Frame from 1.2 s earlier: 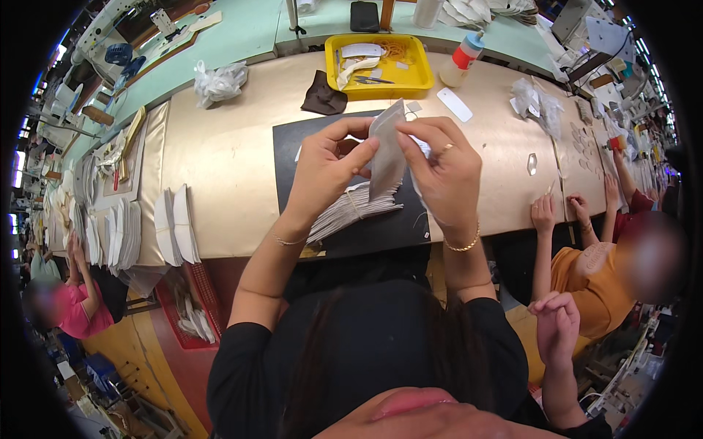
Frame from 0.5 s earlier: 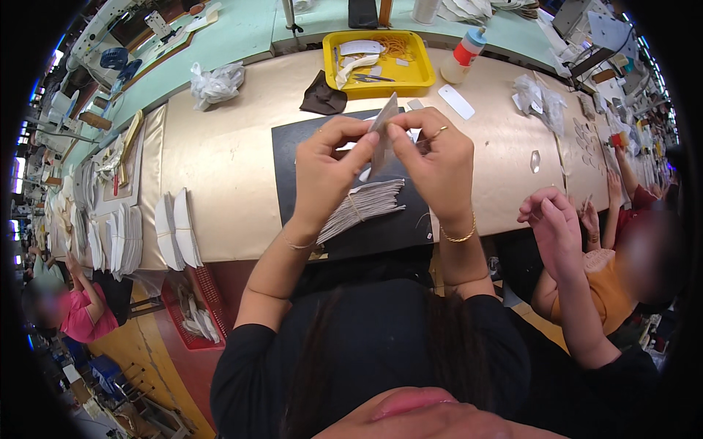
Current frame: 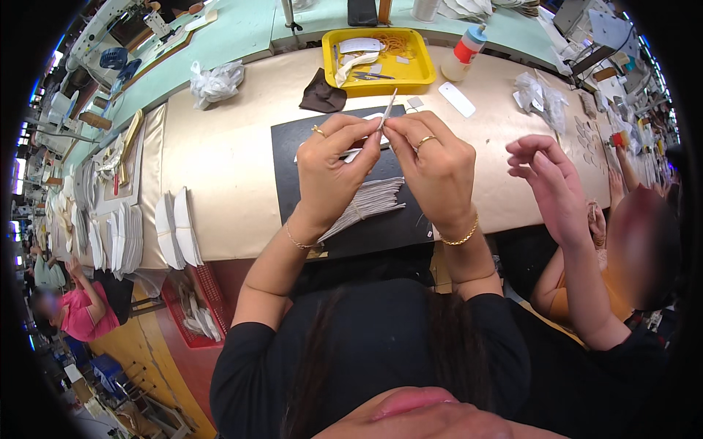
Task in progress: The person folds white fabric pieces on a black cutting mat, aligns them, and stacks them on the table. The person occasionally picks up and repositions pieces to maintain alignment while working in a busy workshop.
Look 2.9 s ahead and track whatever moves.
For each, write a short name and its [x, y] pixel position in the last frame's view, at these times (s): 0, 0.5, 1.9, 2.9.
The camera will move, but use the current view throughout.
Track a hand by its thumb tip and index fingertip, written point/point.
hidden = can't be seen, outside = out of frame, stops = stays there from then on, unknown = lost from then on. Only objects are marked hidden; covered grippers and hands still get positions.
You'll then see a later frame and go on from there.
white-grey fabric piece: [386, 115] [388, 141] hidden hidden
left hand: [378, 135]/[380, 120] [367, 127]/[373, 119] [478, 202]/[485, 169] [296, 264]/[305, 243]
right hand: [390, 129]/[393, 122] [397, 127]/[405, 122] [401, 206]/[391, 216] [309, 288]/[280, 248]

